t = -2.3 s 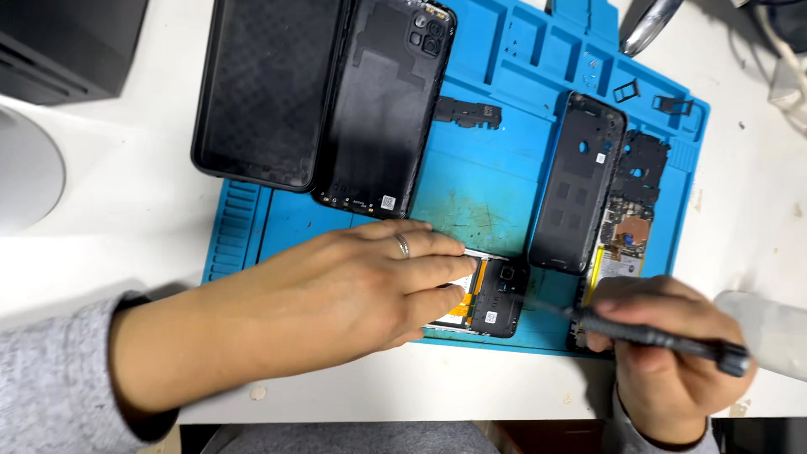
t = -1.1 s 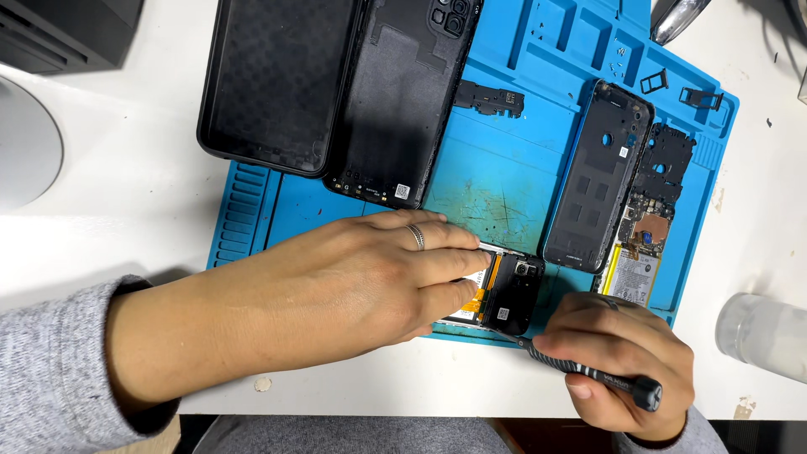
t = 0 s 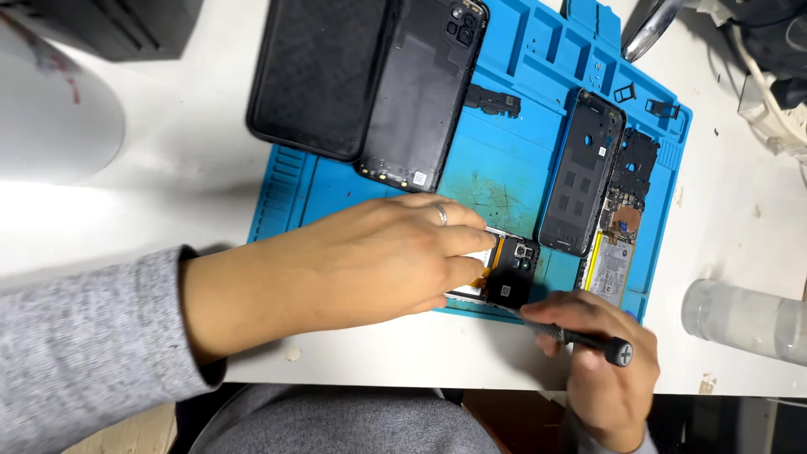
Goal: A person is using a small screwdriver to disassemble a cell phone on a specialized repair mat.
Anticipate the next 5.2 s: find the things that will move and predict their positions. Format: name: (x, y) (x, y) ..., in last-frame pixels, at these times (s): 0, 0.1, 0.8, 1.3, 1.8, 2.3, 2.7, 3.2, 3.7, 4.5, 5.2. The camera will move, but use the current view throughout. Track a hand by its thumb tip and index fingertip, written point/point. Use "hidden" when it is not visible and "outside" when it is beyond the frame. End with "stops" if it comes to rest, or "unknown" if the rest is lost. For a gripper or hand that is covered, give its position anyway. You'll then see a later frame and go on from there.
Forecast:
right hand: (586, 349)/(536, 317) (565, 335)/(541, 307) (562, 327)/(572, 322) (564, 349)/(573, 341) (569, 344)/(573, 332) (565, 351)/(559, 324) (560, 326)/(569, 329) (547, 315)/(550, 315) (555, 311)/(559, 330) (570, 322)/(588, 313) (565, 319)/(576, 324)

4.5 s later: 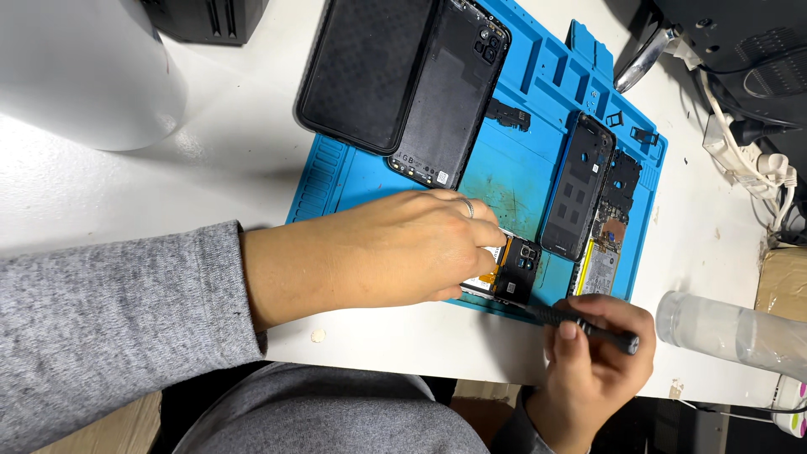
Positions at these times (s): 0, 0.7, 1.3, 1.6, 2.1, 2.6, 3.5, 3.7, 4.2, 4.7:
right hand: (571, 319)/(584, 314) (565, 318)/(573, 324) (564, 320)/(567, 324) (576, 335)/(572, 323) (566, 341)/(560, 318) (604, 339)/(593, 328) (588, 338)/(582, 322) (577, 337)/(578, 323) (586, 349)/(562, 318) (590, 353)/(566, 317)

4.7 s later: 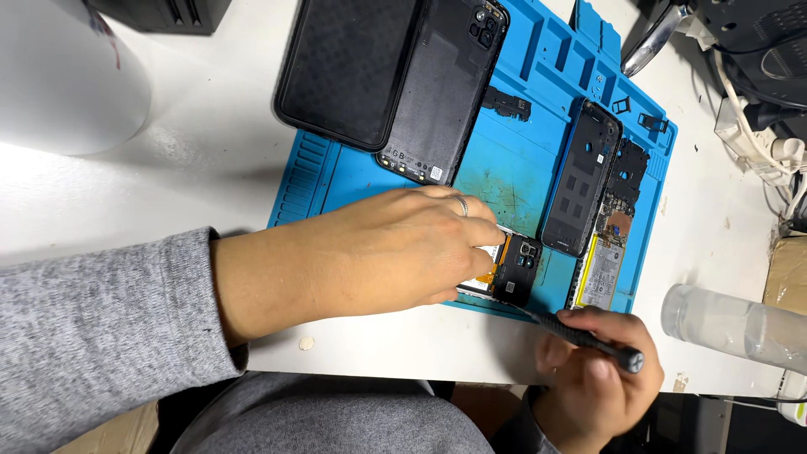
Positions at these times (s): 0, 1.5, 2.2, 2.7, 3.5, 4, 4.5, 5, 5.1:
small black precision screwdriver: (576, 337) (582, 329) (575, 338) (578, 332) (587, 331) (581, 346) (587, 336) (585, 326) (587, 322)
right hand: (598, 361)/(572, 321) (586, 315)/(590, 324) (581, 351)/(570, 324) (582, 309)/(577, 310) (573, 305)/(573, 289) (572, 322)/(563, 344) (581, 341)/(555, 322) (592, 306)/(579, 353) (584, 302)/(575, 306)

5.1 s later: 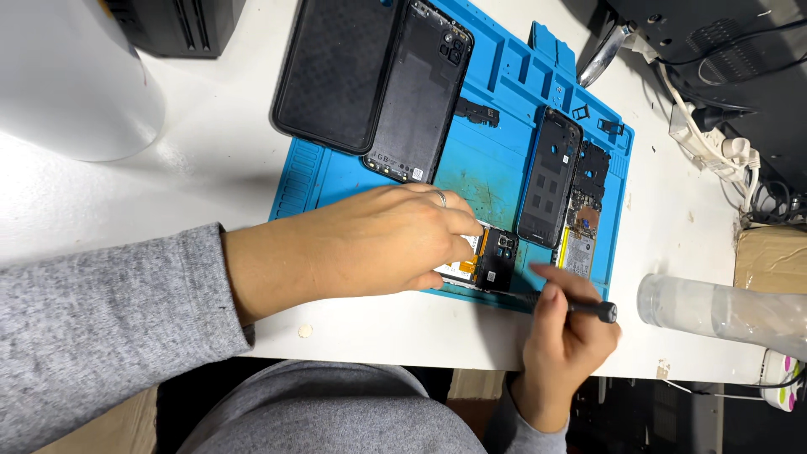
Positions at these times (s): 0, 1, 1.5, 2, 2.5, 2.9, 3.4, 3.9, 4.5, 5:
small black precision screwdriver: (561, 303) (564, 306) (560, 305) (595, 299) (588, 306) (581, 304) (580, 303) (574, 307) (581, 292) (582, 303)
left hand: (432, 289)/(438, 269) (432, 290)/(443, 270) (432, 291)/(442, 268) (428, 289)/(449, 269) (431, 281)/(458, 262) stops
right hand: (557, 284)/(550, 290) (551, 293)/(547, 297) (561, 285)/(551, 316) (620, 312)/(597, 293) (609, 314)/(585, 301) (599, 308)/(571, 293) (595, 308)/(568, 292) (554, 293)/(550, 297) (572, 286)/(569, 289) (569, 289)/(576, 299)

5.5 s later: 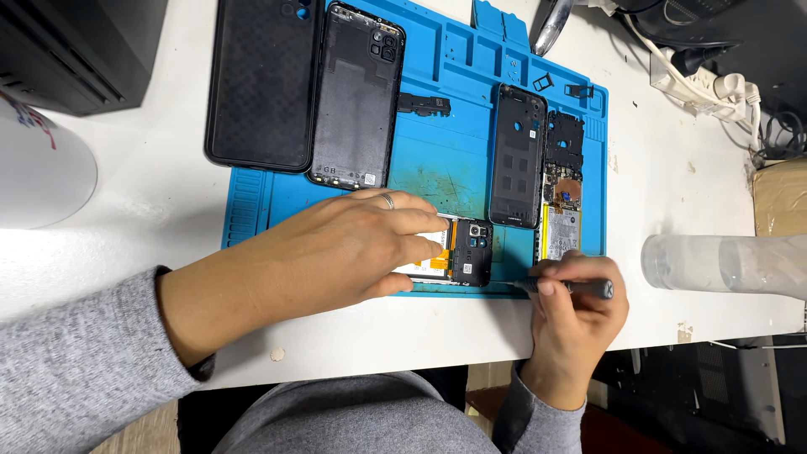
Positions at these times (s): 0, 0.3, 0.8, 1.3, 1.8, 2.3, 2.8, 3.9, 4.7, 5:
right hand: (545, 274)/(554, 280) (564, 286)/(564, 280) (574, 282)/(554, 273) (571, 304)/(545, 280) (543, 274)/(542, 280) (541, 277)/(555, 275) (538, 287)/(551, 289) (568, 296)/(549, 286) (560, 290)/(539, 277) (555, 278)/(547, 286)

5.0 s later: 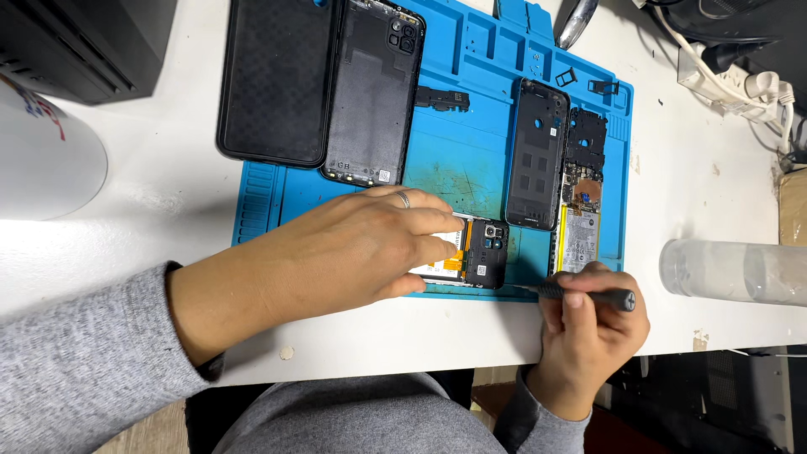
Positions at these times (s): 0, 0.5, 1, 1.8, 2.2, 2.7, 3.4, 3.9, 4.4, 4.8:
right hand: (576, 283)/(567, 291) (574, 294)/(568, 283) (570, 293)/(563, 282) (562, 286)/(566, 291) (570, 296)/(576, 298) (578, 298)/(562, 284) (584, 312)/(546, 282) (566, 278)/(558, 260) (559, 282)/(555, 304) (562, 303)/(546, 291)

